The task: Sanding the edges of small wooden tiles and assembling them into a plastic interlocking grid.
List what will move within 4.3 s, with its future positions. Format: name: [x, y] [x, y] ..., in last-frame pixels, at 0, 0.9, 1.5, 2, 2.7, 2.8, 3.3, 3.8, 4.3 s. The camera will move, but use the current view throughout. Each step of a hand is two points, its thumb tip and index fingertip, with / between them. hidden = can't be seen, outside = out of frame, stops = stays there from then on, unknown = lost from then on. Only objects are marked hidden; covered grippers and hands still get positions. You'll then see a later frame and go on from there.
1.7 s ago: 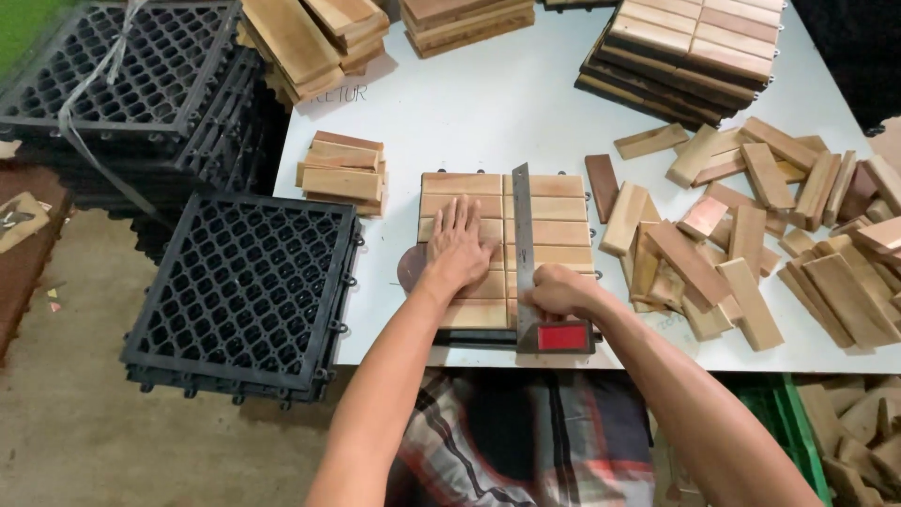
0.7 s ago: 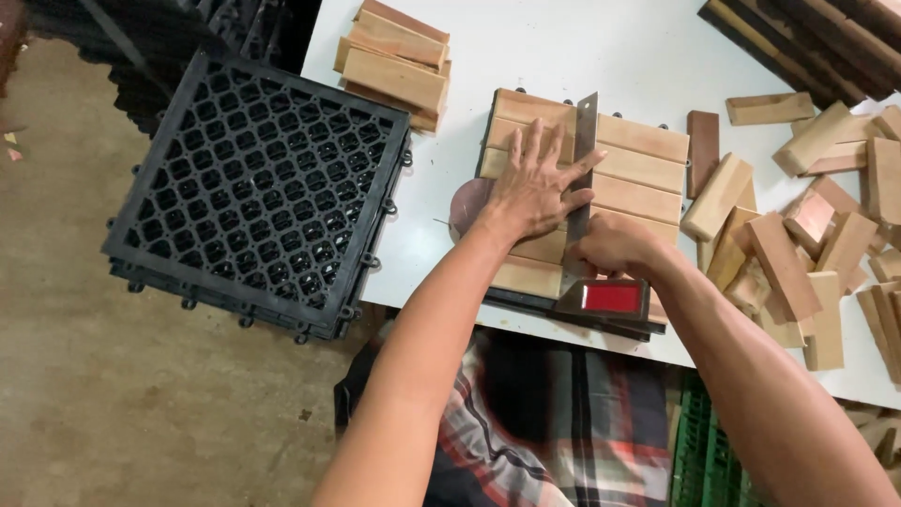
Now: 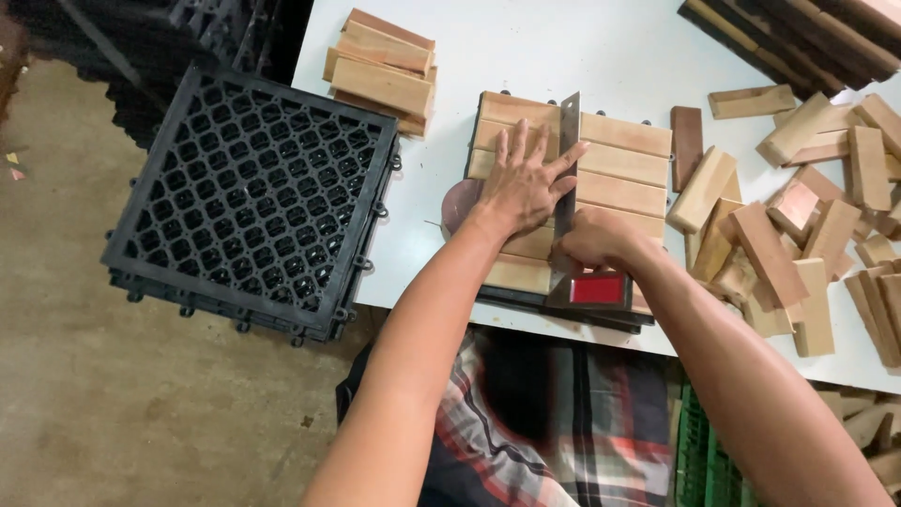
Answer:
metal try square with red handle: [567, 211] [688, 237] [700, 249] stops
round brown sandpaper disc: [462, 207] [462, 207] [472, 209] [620, 229] [605, 273] [604, 273] [614, 277] [613, 281] [605, 291]
wooden slat deck tile: [563, 207] [563, 207] [563, 207] [563, 207] [558, 235] [558, 235] [571, 241] [568, 242] [562, 250]
left hand: [578, 179]/[588, 144] [608, 252]/[611, 185] [503, 224]/[453, 187] [523, 207]/[472, 174] [487, 232]/[451, 217] [489, 234]/[451, 217] [552, 312]/[473, 226] [505, 355]/[488, 248] [497, 353]/[477, 264]
right hand: [567, 251]/[575, 268] [652, 282]/[667, 278] [587, 247]/[584, 228] [648, 227]/[654, 216] [635, 271]/[642, 258] [633, 272]/[641, 259] [605, 291]/[658, 242] [591, 368]/[638, 257] [583, 381]/[629, 275]

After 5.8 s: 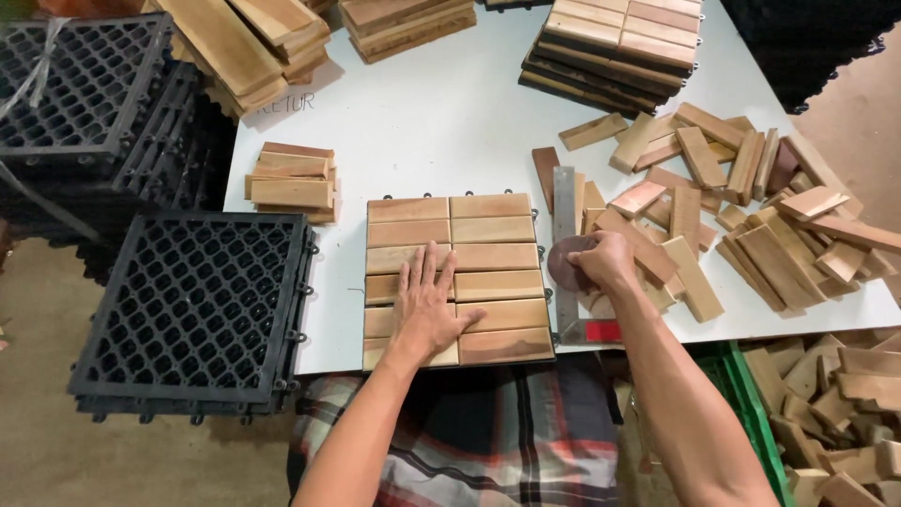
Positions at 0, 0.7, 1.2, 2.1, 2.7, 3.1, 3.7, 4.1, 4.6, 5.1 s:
black plastic grid base: [197, 306] [197, 306] [197, 306] [202, 309] [204, 242] [289, 170] [451, 186] [428, 228] [452, 278] [461, 276]
left hand: [489, 318]/[453, 257] [482, 314]/[437, 256] [226, 318]/[164, 309] [95, 352]/[71, 355] outside [159, 241]/[107, 213] [320, 184]/[264, 149] [276, 231]/[252, 221] [346, 179]/[309, 161] [406, 246]/[376, 218]
right hand: [562, 266]/[576, 246] [529, 257]/[546, 225] [322, 295]/[334, 269] [306, 327]/[320, 295] [380, 235]/[396, 195] [438, 224]/[458, 205] [561, 187]/[566, 175] [568, 222]/[591, 200] [562, 239]/[561, 213] [540, 245]/[544, 233]

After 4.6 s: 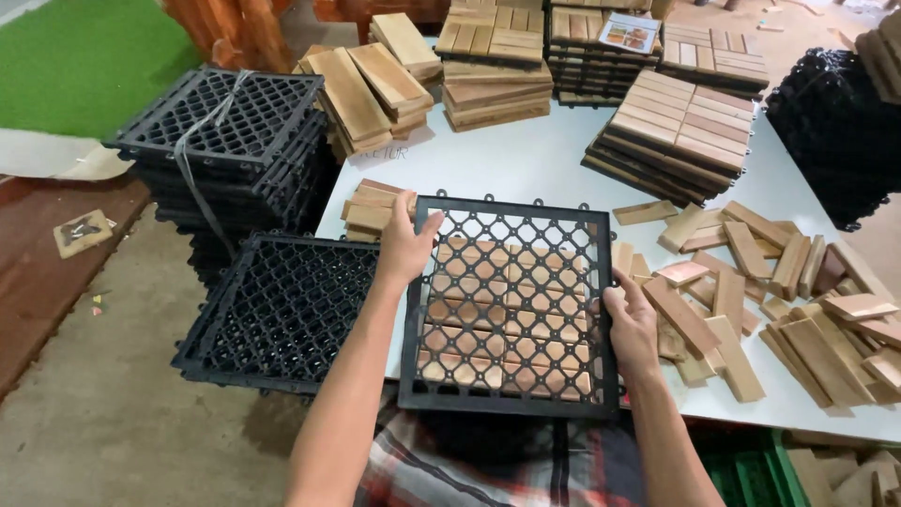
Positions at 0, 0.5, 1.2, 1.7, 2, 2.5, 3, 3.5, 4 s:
left hand: [440, 209]/[411, 193] [468, 278]/[446, 251] [466, 268]/[446, 244] [485, 268]/[454, 237] [520, 303]/[501, 270] [537, 307]/[522, 274] stops
right hand: [611, 290]/[612, 269] [586, 301]/[591, 292] [592, 299]/[594, 289] [584, 299]/[601, 272] [527, 311]/[544, 284] [530, 312]/[545, 283] [531, 311]/[546, 283] stops

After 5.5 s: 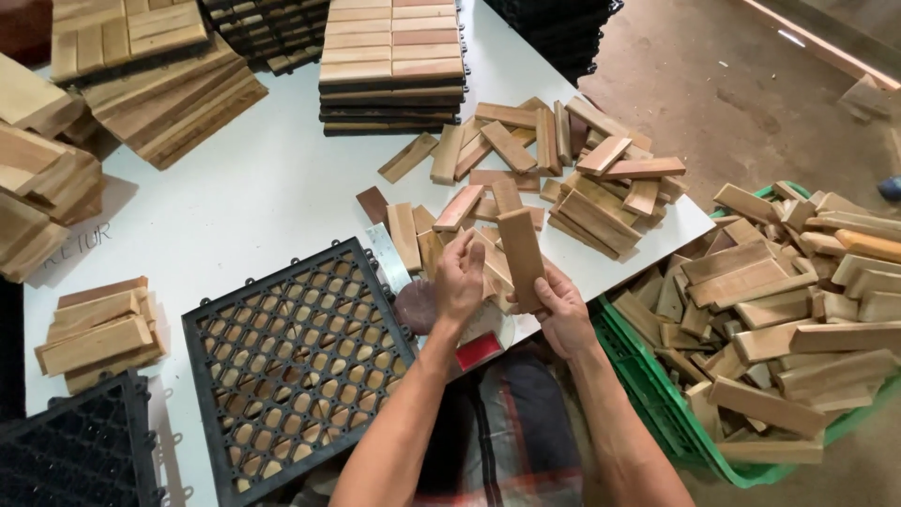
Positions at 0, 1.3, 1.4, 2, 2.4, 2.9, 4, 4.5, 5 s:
round brown sandpaper disc: [420, 306] [420, 306] [420, 306] [427, 303] [434, 295] [350, 321] [346, 301] [325, 310] [342, 319]
small brown wooden slat: [522, 261] [338, 352] [340, 350] [319, 370] [328, 366] [324, 361] [298, 369] [298, 367] [294, 363]
left hand: [482, 241]/[475, 231] [324, 340]/[303, 304] [328, 339]/[304, 304] [323, 370]/[326, 360] [357, 383]/[321, 345] [339, 375]/[319, 341] [320, 369]/[299, 348] [322, 368]/[297, 346] [318, 366]/[287, 340]
right hand: [534, 278]/[523, 264] [364, 381]/[360, 356] [365, 380]/[361, 356] [433, 308]/[449, 269] [435, 309]/[453, 285] [346, 339]/[324, 306] [342, 281]/[325, 280] [300, 301]/[301, 291] [330, 309]/[313, 302]

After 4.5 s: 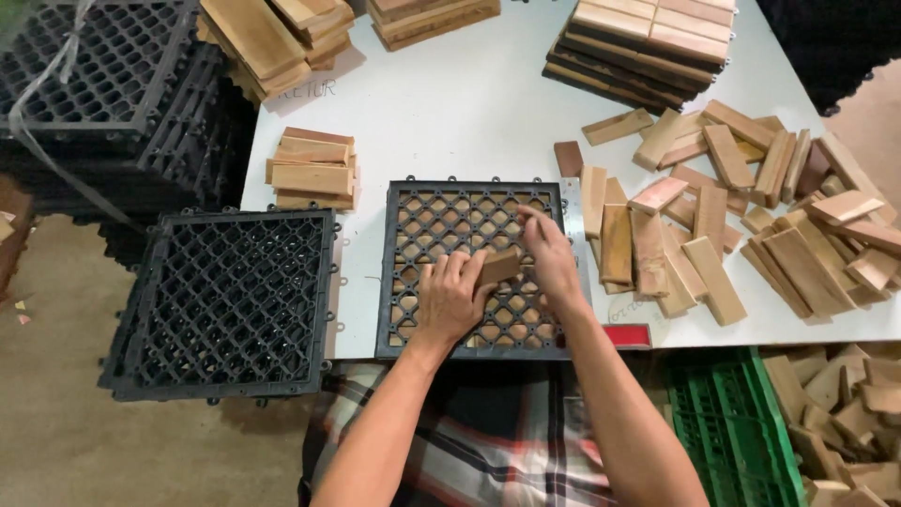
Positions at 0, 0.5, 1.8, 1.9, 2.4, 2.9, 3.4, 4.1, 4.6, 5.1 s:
round brown sandpaper disc: [535, 232] [536, 248] [531, 270] [521, 269] [489, 277] [489, 297] [493, 304] [507, 308] [525, 333] [484, 345]
small brown wooden slat: [486, 270] [487, 265] [429, 244] [437, 246] [437, 246] [434, 249] [434, 246] [431, 277] [432, 261] [435, 257]
left hand: [497, 282]/[484, 253] [497, 278]/[482, 244] [443, 218]/[431, 227] [460, 223]/[447, 233] [475, 234]/[464, 238] [448, 228]/[449, 243] [447, 216]/[453, 236] [425, 239]/[433, 261] [430, 221]/[430, 237] [439, 222]/[448, 240]
right hand: [527, 214]/[515, 206] [537, 234]/[514, 221] [543, 240]/[514, 223] [511, 255]/[502, 224] [480, 264]/[473, 229] [475, 307]/[474, 235] [484, 308]/[472, 245] [497, 320]/[509, 277] [527, 338]/[526, 279] [477, 330]/[479, 304]

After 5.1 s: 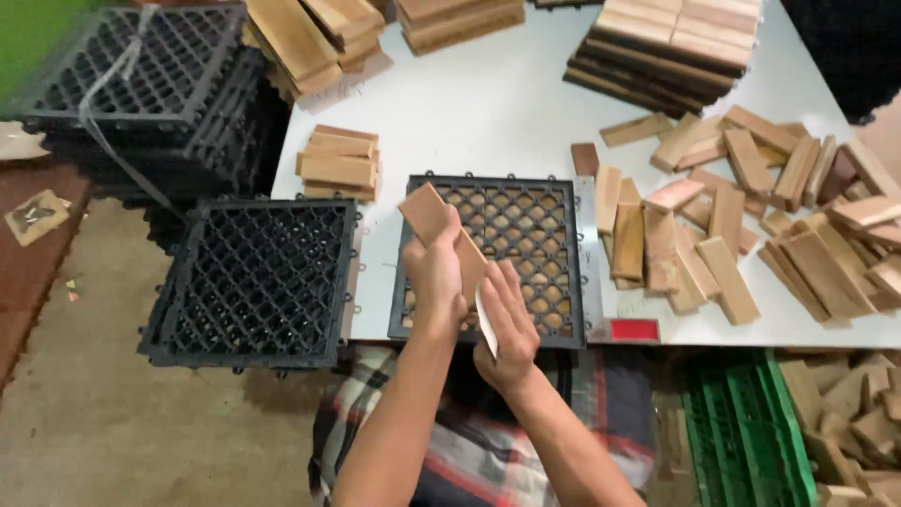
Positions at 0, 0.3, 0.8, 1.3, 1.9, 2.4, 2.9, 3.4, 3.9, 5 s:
round brown sandpaper disc: [487, 321] [534, 305] [498, 317] [536, 305] [467, 310] [498, 243] [518, 213] [512, 259] [525, 260] [506, 269]
small brown wooden slat: [446, 242] [454, 242] [453, 247] [454, 272] [445, 263] [474, 293] [480, 313] [457, 298] [464, 299] [475, 294]
left hand: [451, 209]/[460, 228] [453, 204]/[459, 226] [465, 212]/[471, 226] [449, 226]/[472, 248] [445, 215]/[476, 250] [478, 249]/[493, 292] [508, 280]/[512, 305] [474, 245]/[457, 303] [493, 274]/[463, 312] [488, 260]/[497, 271]
right hand: [483, 312]/[485, 285] [526, 316]/[536, 267] [495, 313]/[487, 290] [530, 309]/[526, 272] [447, 331]/[458, 241] [488, 240]/[502, 196] [495, 185]/[503, 226] [519, 257]/[490, 274] [519, 256]/[499, 237] [513, 277]/[506, 236]

